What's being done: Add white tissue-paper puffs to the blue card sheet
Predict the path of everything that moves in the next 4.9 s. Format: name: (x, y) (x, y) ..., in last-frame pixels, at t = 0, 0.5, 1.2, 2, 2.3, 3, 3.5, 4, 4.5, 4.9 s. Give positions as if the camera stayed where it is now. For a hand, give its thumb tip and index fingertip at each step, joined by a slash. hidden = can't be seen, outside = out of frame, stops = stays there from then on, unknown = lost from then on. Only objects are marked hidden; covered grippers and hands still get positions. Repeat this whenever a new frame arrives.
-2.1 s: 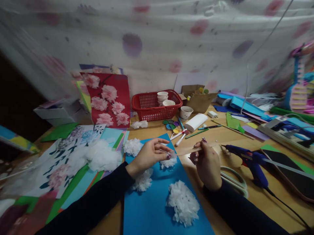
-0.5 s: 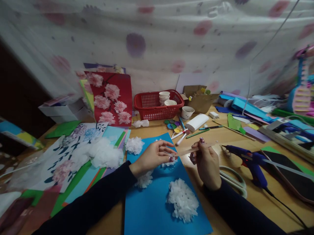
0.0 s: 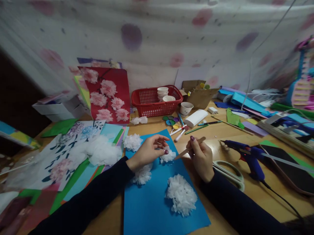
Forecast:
wooden craft stick: (190, 148) (187, 146) (190, 152) (185, 155) (183, 155) (191, 145) (186, 148) (185, 150) (187, 149) (191, 148)
left hand: (169, 152)/(169, 141) (172, 158)/(174, 149) (169, 156)/(177, 147) (151, 152)/(164, 140) unknown
right hand: (192, 137)/(188, 149) (190, 137)/(184, 147) (189, 147)/(185, 155) (186, 150)/(181, 156) (184, 151)/(180, 157) (188, 140)/(184, 148) (183, 143)/(180, 151) (182, 145)/(179, 152) (186, 145)/(181, 152) (189, 142)/(184, 151)

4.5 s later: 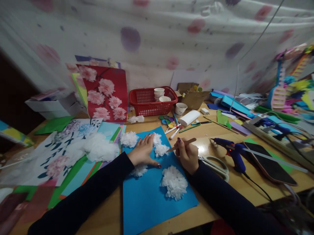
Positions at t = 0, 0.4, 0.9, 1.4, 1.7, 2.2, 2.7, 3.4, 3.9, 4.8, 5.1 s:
wooden craft stick: (181, 145) (184, 144) (179, 144) (176, 145) (183, 142) (187, 141) (184, 143) (181, 143) (180, 145) (182, 143) (184, 142)
left hand: (160, 167)/(155, 134) (160, 167)/(154, 134) (160, 168)/(154, 135) (160, 168)/(154, 135) (160, 168)/(154, 134) (130, 130)/(131, 123) (108, 133)/(105, 133) (165, 147)/(163, 146) (165, 152)/(166, 150) (169, 152)/(165, 148) (169, 151)/(166, 146)
right hand: (180, 141)/(175, 148) (183, 139)/(178, 147) (177, 139)/(174, 148) (174, 141)/(172, 149) (184, 136)/(178, 145) (186, 135)/(180, 144) (183, 136)/(179, 145) (181, 137)/(175, 145) (182, 137)/(177, 145) (188, 134)/(183, 141) (191, 133)/(186, 140)

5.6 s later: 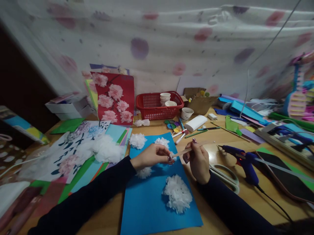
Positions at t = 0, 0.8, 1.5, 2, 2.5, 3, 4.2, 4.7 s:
wooden craft stick: (188, 149) (188, 152) (187, 153) (189, 149) (183, 151) (183, 151) (180, 156) (172, 157)
white tissue-paper piece: (172, 157) (172, 160) (173, 164) (172, 160) (170, 160) (169, 158) (168, 157) hidden
left hand: (175, 161)/(170, 157) (173, 164)/(174, 162) (177, 165)/(175, 161) (174, 161)/(175, 157) (166, 155)/(166, 153) (165, 161)/(169, 161) (164, 168)/(168, 151) (164, 174)/(170, 147)
right hand: (193, 140)/(188, 149) (192, 140)/(188, 149) (191, 141)/(187, 151) (192, 140)/(187, 150) (181, 145)/(179, 154) (183, 145)/(179, 153) (175, 155)/(172, 159) (168, 157)/(168, 162)

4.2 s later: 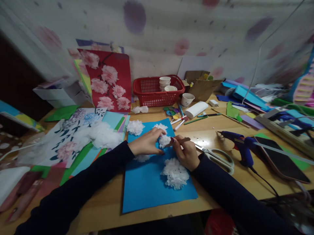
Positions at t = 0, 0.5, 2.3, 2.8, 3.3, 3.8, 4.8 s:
wooden craft stick: (179, 142) (171, 142) (185, 137) (185, 138) (187, 137) (189, 130) (176, 137)
white tissue-paper piece: hidden hidden hidden (115, 139) (121, 129) (159, 128) (165, 140)
left hand: (162, 153)/(167, 137) (162, 158)/(169, 133) (109, 140)/(110, 133) (113, 140)/(114, 137) (121, 129)/(118, 128) (155, 131)/(156, 120) (164, 141)/(166, 135)
right hand: (174, 140)/(171, 145) (167, 142)/(167, 147) (184, 133)/(178, 139) (182, 135)/(177, 141) (185, 133)/(179, 140) (190, 128)/(181, 132) (179, 130)/(173, 137)

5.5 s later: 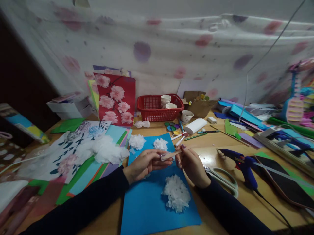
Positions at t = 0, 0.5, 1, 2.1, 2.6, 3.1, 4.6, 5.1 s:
wooden craft stick: (177, 153) (179, 150) (186, 150) (182, 156) (182, 154) (186, 152) (185, 157) (184, 157)
white tissue-paper piece: (166, 157) (168, 156) (168, 158) (166, 164) (166, 164) (166, 161) (171, 158) (170, 159)
left hand: (163, 158)/(166, 153) (168, 161)/(168, 158) (169, 163)/(165, 156) (169, 163)/(167, 167) (168, 163)/(168, 167) (168, 163)/(168, 164) (168, 159)/(171, 161) (167, 159)/(171, 161)
right hand: (182, 146)/(176, 151) (183, 145)/(178, 149) (191, 143)/(186, 149) (188, 144)/(182, 153) (188, 144)/(182, 152) (191, 144)/(184, 151) (182, 154)/(177, 160) (181, 155)/(176, 160)

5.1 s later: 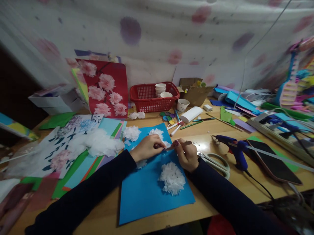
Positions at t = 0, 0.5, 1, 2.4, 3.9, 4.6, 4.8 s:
wooden craft stick: (179, 146) (178, 146) (174, 149) (177, 144) (184, 140) (179, 140) (176, 143)
white tissue-paper piece: hidden hidden hidden hidden (124, 135) (160, 146) (161, 146)
left hand: (163, 149)/(166, 150) (163, 149)/(167, 149) (160, 149)/(167, 149) (155, 148)/(166, 149) (122, 135)/(122, 136) (157, 148)/(158, 147) (158, 150)/(160, 150)
right hand: (176, 144)/(171, 149) (175, 144)/(169, 149) (171, 148)/(168, 152) (177, 140)/(172, 146) (186, 135)/(178, 143) (180, 135)/(172, 144) (180, 135)/(172, 144)

